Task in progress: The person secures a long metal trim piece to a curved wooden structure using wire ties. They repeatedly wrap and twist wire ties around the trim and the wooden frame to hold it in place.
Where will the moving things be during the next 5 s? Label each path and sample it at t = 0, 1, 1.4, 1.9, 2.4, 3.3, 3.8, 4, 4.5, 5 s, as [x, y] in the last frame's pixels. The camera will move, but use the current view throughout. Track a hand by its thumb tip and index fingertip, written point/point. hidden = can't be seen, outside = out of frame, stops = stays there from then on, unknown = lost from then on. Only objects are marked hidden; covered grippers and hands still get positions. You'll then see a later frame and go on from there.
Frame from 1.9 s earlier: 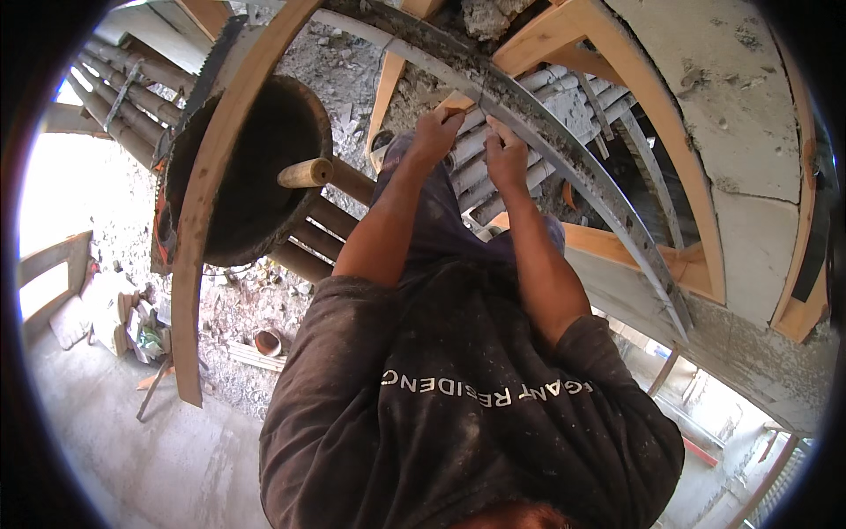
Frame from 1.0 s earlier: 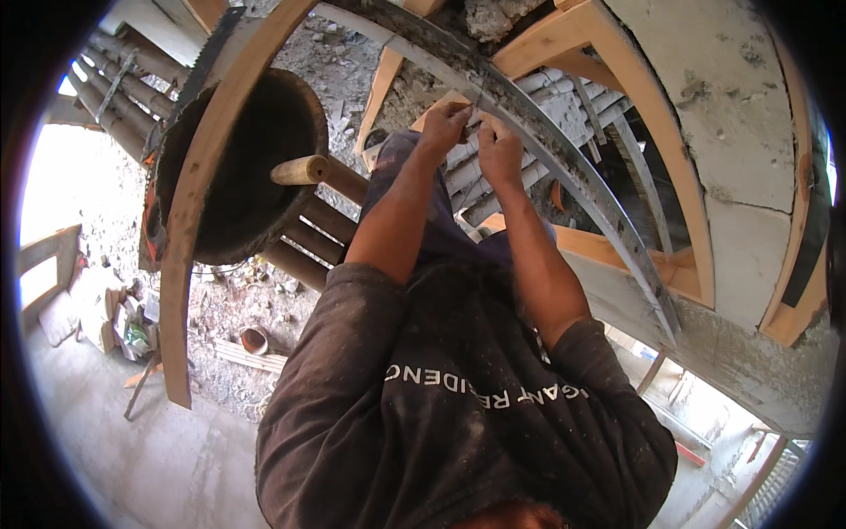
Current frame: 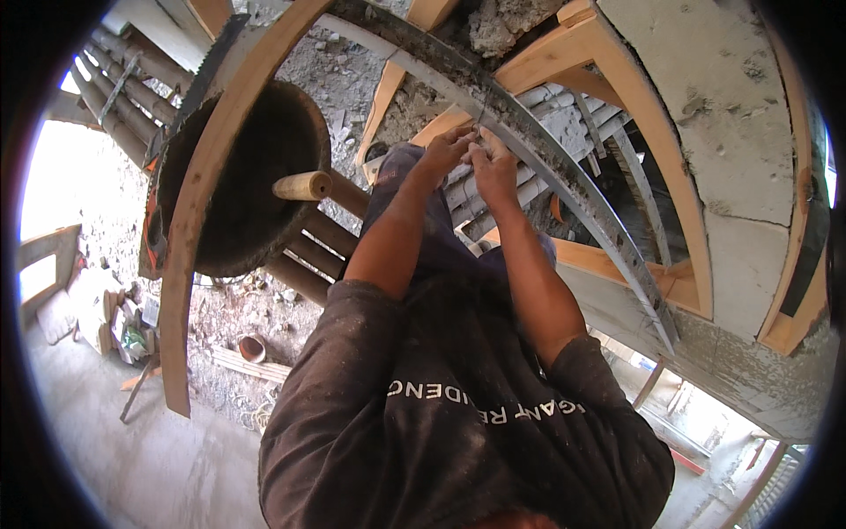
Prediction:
thin metal tie wire: [477, 122] [479, 120] [480, 124] [479, 124] [473, 121] [476, 121] [481, 130] [471, 120] [444, 98] [438, 91]
left hand: [467, 132]/[471, 135] [475, 132]/[481, 131] [463, 119]/[458, 118] [478, 146]/[477, 136] [462, 133]/[467, 136] [478, 130]/[478, 130] [465, 125]/[472, 128] [463, 119]/[468, 117] [453, 108]/[447, 102] [444, 100]/[438, 97]
right hand: [476, 145]/[478, 132] [480, 140]/[473, 133] [489, 155]/[489, 136] [460, 155]/[461, 145] [470, 148]/[460, 148] [488, 160]/[483, 160] [484, 174]/[481, 179] [451, 171]/[449, 175] [562, 321]/[562, 322] [513, 371]/[514, 373]

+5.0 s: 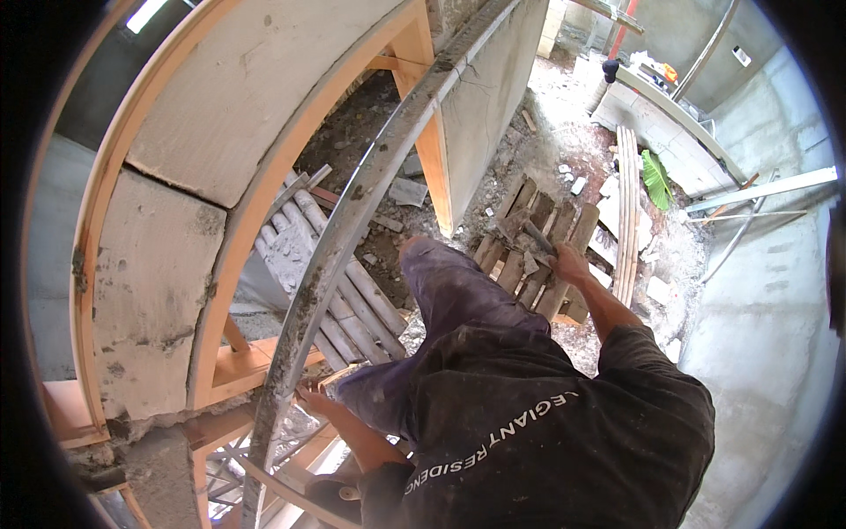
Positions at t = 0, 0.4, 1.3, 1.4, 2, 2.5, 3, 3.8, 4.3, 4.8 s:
thin metal tie wire: [430, 95] [430, 95] [431, 105] [435, 108] [434, 106] [437, 116] [436, 115] [431, 116] stops
left hand: [295, 386]/[296, 382] [296, 376]/[289, 378] [436, 148]/[428, 150] [427, 142]/[418, 143] [461, 107]/[463, 118] [455, 120]/[449, 120] [464, 108]/[466, 109] [458, 111]/[457, 123] [452, 110]/[458, 118] [468, 107]/[460, 109]
right hand: [549, 258]/[555, 251] [546, 156]/[545, 159] [449, 114]/[446, 115] [466, 109]/[458, 115] [455, 95]/[445, 99] [462, 98]/[459, 102] [472, 99]/[465, 101] [468, 95]/[464, 101] [474, 93]/[468, 97] [460, 101]/[456, 100]

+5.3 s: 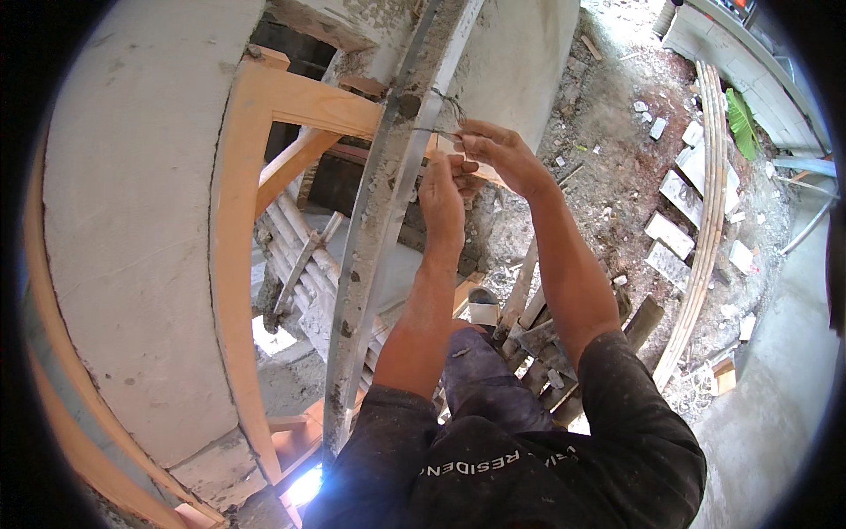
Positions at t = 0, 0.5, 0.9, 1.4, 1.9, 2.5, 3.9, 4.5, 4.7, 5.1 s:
thin metal tie wire: [436, 132] [435, 135] [435, 135] [433, 137] [434, 134] [430, 137] [434, 132] [430, 121] [439, 134] [458, 127]
left hand: [439, 158]/[462, 162] [476, 144]/[469, 141] [441, 168]/[460, 170] [477, 159]/[469, 156] [436, 156]/[451, 160] [468, 144]/[462, 145] [440, 160]/[445, 152] [475, 145]/[458, 127] [474, 192]/[454, 170] [478, 338]/[464, 312]
right hand: [469, 136]/[457, 130] [440, 174]/[439, 169] [458, 145]/[453, 143] [432, 175]/[434, 166] [455, 139]/[456, 143] [436, 167]/[439, 163] [449, 154]/[441, 148] [421, 188]/[423, 183] [449, 194]/[443, 188] [498, 144]/[504, 133]

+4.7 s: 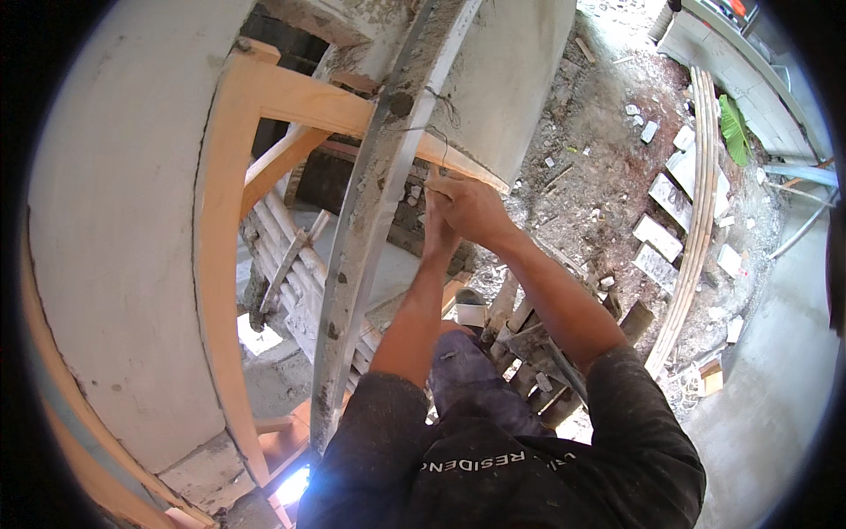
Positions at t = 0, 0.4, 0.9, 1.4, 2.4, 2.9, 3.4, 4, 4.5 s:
thin metal tie wire: [431, 134] [450, 127] [410, 145] [354, 239] hidden hidden hidden hidden hidden
left hand: [464, 194]/[444, 171] [466, 341]/[452, 314] [422, 375]/[415, 357] [416, 414]/[406, 396] [347, 437]/[351, 430] [344, 443]/[347, 438] [347, 447]/[345, 439] [354, 438]/[357, 429] [343, 437]/[347, 430]
right hand: [439, 196]/[433, 189] [490, 145]/[496, 134] [430, 161]/[429, 155] [291, 232]/[293, 218] [354, 440]/[360, 428] [355, 428]/[359, 417] [350, 432]/[351, 422] [346, 441]/[349, 431] [354, 429]/[359, 427]

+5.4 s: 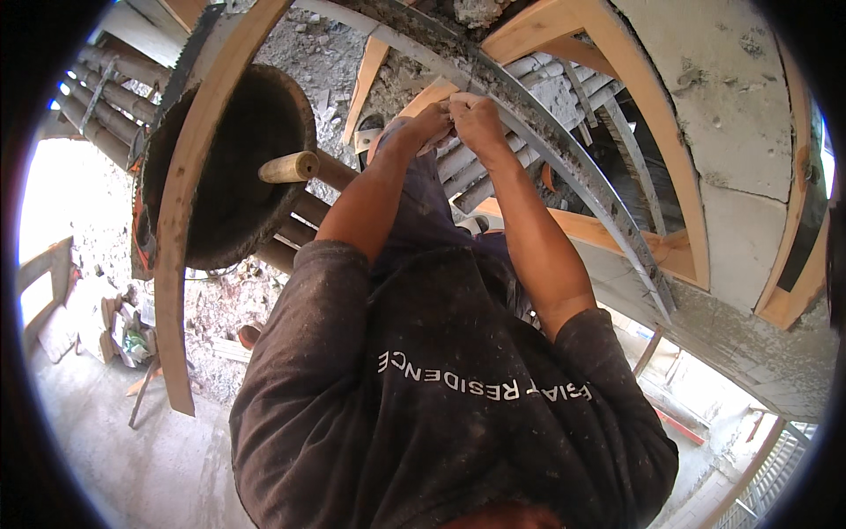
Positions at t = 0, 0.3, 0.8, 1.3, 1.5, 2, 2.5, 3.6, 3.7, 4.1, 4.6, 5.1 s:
thin metal tie wire: [465, 90] [464, 97] [459, 97] [457, 90] [457, 89] [456, 89] [458, 87] [462, 90] [462, 90] [457, 89] [441, 79] [449, 86]
left hand: [458, 120]/[465, 120] [443, 97]/[440, 102] [434, 92]/[434, 88] [433, 93]/[437, 87] [440, 104]/[442, 97] [430, 95]/[430, 98] [447, 97]/[445, 98] [452, 100]/[450, 98] [451, 101]/[451, 100] [462, 106]/[456, 103] [442, 92]/[438, 92] [446, 111]/[441, 112]
right hand: [454, 101]/[446, 97] [465, 118]/[458, 119] [467, 111]/[459, 113] [469, 117]/[468, 102] [458, 123]/[455, 108] [460, 113]/[456, 114] [475, 117]/[468, 108] [472, 125]/[469, 111] [470, 128]/[468, 112] [437, 129]/[437, 120] [435, 114]/[423, 108] [451, 103]/[438, 109]

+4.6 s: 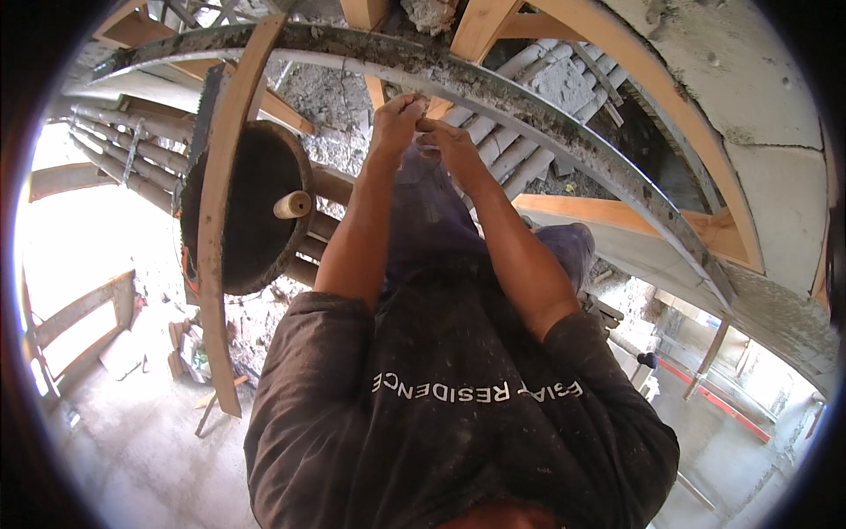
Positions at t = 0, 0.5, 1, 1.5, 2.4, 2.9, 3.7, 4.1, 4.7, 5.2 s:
thin metal tie wire: [426, 93] [438, 97] [436, 90] [425, 79] [392, 62] [398, 86] [407, 87] [407, 100] [329, 194] [183, 366]
left hand: [427, 105]/[428, 105] [438, 122]/[437, 124] [371, 44]/[367, 52] [387, 83]/[386, 86] [378, 48]/[381, 53] [391, 96]/[396, 101] [393, 95]/[395, 126] [398, 107]/[391, 131] [280, 251]/[257, 274] [115, 432]/[123, 428]
right hand: [427, 128]/[417, 123] [444, 113]/[435, 121] [529, 147]/[531, 151] [547, 153]/[544, 146] [539, 48]/[547, 42] [537, 31]/[544, 19] [522, 70]/[522, 62] [415, 110]/[428, 97] [370, 166]/[383, 141] [281, 314]/[284, 295]

